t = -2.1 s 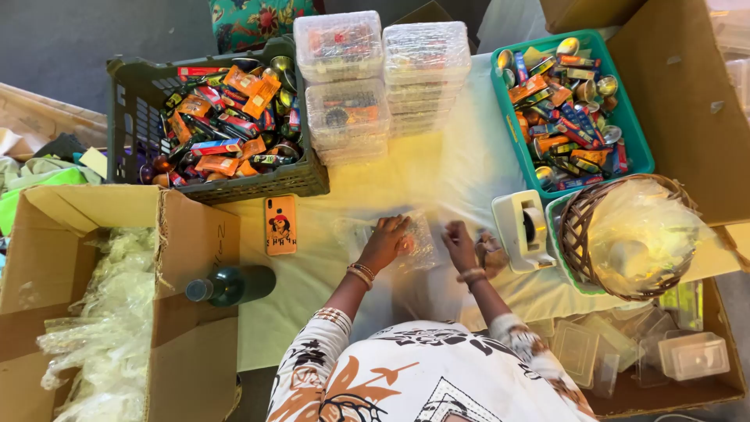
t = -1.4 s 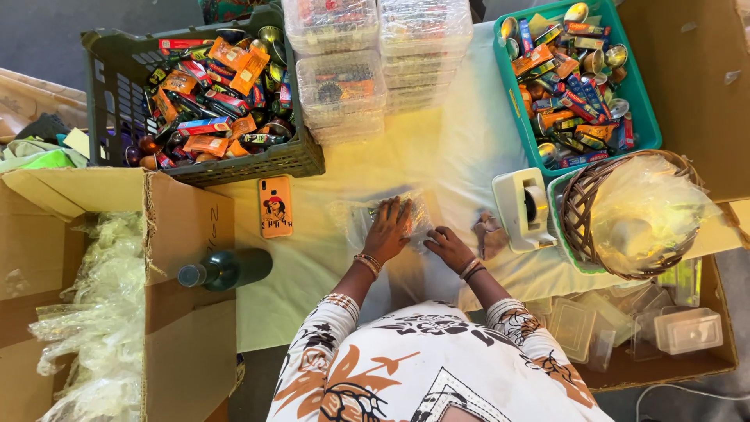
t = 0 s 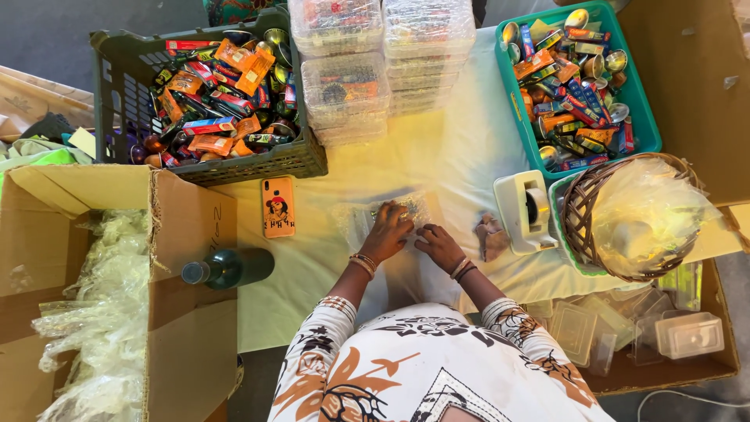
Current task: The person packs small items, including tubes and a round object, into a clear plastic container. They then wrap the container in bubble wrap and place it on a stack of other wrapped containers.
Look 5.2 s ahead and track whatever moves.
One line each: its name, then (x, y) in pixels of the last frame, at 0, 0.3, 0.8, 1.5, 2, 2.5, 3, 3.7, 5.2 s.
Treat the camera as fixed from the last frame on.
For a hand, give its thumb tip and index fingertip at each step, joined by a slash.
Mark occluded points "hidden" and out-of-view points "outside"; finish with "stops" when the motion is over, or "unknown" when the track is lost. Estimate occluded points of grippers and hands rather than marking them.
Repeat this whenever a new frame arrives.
left hand: (402, 241)/(409, 229) (399, 243)/(411, 227) (408, 249)/(409, 236) (408, 234)/(409, 225) (407, 234)/(409, 224) (406, 233)/(411, 224) (406, 232)/(416, 229) (410, 236)/(418, 232) (417, 227)/(410, 207)
right hand: (424, 248)/(417, 243) (421, 243)/(418, 240) (418, 242)/(419, 240) (420, 227)/(423, 222) (422, 235)/(419, 231) (420, 233)/(419, 231) (416, 229)/(428, 207) (440, 216)/(436, 218) (421, 223)/(432, 217)

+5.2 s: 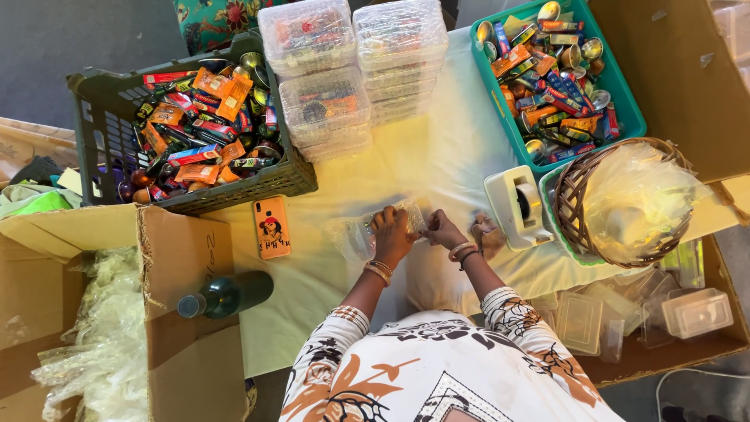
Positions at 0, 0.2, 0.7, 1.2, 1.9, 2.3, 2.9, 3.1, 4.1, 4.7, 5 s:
strip of clear tape: hidden hidden hidden hidden (539, 227) (539, 245) (489, 261) (443, 245) (420, 226) stops
right hand: (419, 230)/(429, 222) (419, 230)/(429, 225) (474, 232)/(475, 232) (543, 230)/(543, 226) (542, 232)/(542, 232) (538, 245)/(545, 242) (490, 263)/(491, 262) (439, 245)/(443, 241) (421, 232)/(423, 224) (418, 231)/(429, 217) (418, 231)/(430, 218)

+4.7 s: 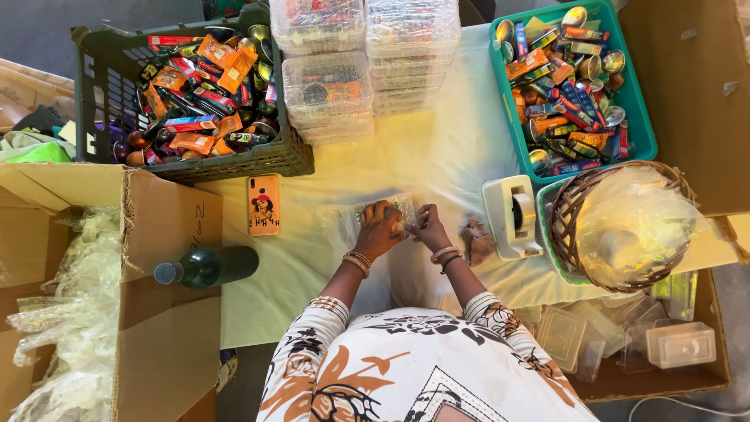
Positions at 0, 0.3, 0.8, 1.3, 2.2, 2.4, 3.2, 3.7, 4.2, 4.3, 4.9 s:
left hand: (406, 238)/(398, 221) (405, 237)/(398, 218) (406, 236)/(399, 219) (409, 238)/(396, 212) (373, 257)/(361, 233) (363, 260)/(358, 251) (341, 224)/(347, 216) (362, 263)/(358, 259) (355, 241)/(355, 240) (353, 243)/(354, 239) (377, 247)/(376, 241)
right hand: (406, 226)/(419, 213) (406, 225)/(420, 214) (412, 230)/(416, 221) (414, 230)/(427, 220) (394, 240)/(385, 206) stops

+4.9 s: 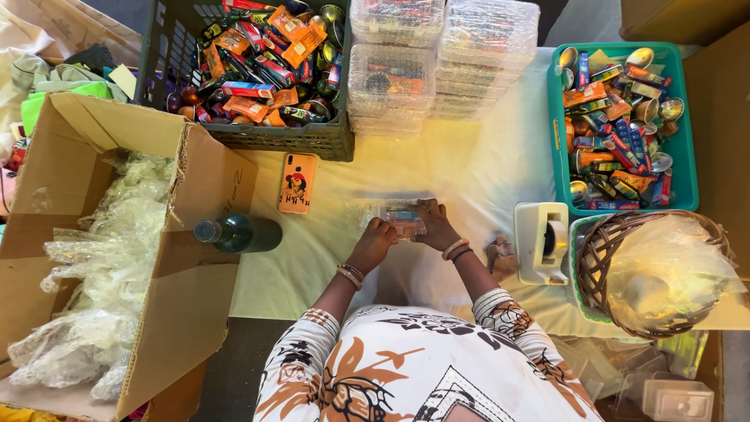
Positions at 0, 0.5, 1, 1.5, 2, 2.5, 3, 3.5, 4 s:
strip of clear tape: hidden hidden hidden hidden hidden (557, 270) (548, 285) (503, 293) (411, 236)
left hand: (394, 243)/(395, 236) (396, 236)/(397, 197) (395, 237)/(398, 205) (397, 240)/(397, 207) (393, 240)/(397, 208) (390, 239)/(395, 209) stops
right hand: (412, 241)/(407, 206) (413, 241)/(407, 205) (420, 230)/(416, 206) (527, 266)/(531, 256) (558, 275)/(558, 275) (561, 275)/(561, 276) (549, 288)/(558, 287) (511, 289)/(513, 289) (411, 245)/(414, 242)

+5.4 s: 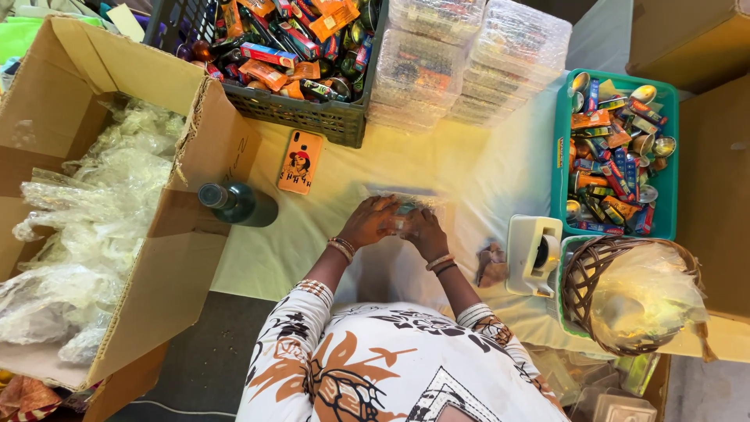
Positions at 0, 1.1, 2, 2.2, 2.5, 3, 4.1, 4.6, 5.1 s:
strip of clear tape: hidden hidden (550, 282) (554, 288) (545, 297) (518, 297) (399, 198) (403, 196) hidden
right hand: (401, 235)/(409, 216) (566, 285)/(574, 286) (560, 284)/(559, 288) (567, 293)/(563, 295) (554, 301)/(562, 303) (533, 301)/(531, 302) (401, 199)/(405, 193) (402, 201)/(410, 187) (447, 209)/(441, 199)

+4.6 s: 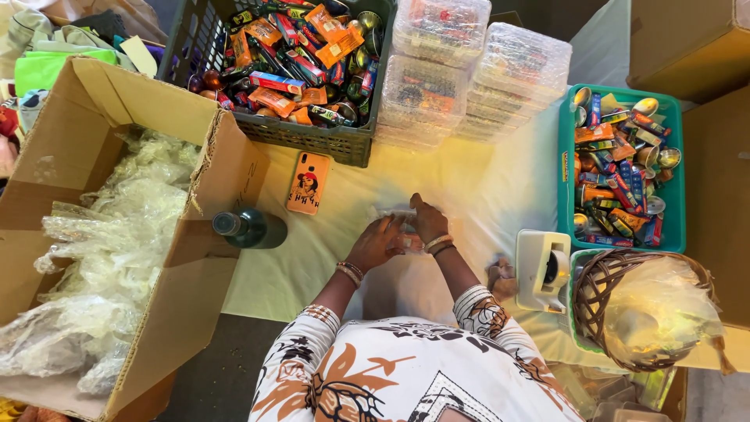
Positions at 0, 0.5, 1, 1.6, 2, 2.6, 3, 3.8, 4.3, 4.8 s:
clear plastic container in bubble wrap: (409, 231) (411, 233) (411, 235) (405, 230) (413, 232) (441, 228) (447, 230) (438, 238) (440, 243) (443, 245)
left hand: (404, 252)/(401, 220) (403, 253)/(400, 217) (403, 254)/(401, 217) (370, 253)/(365, 253) (389, 244)/(388, 231) (424, 223)/(425, 215) (440, 235)/(441, 225) (435, 239)/(436, 220) (430, 236)/(433, 224) (427, 237)/(437, 229)
right hand: (407, 219)/(415, 205) (452, 227)/(446, 217) (436, 236)/(432, 224) (412, 214)/(412, 193) (419, 223)/(421, 202) (463, 222)/(467, 219) (450, 231)/(459, 210) (450, 234)/(452, 220) (448, 240)/(445, 227) (450, 246)/(443, 229)

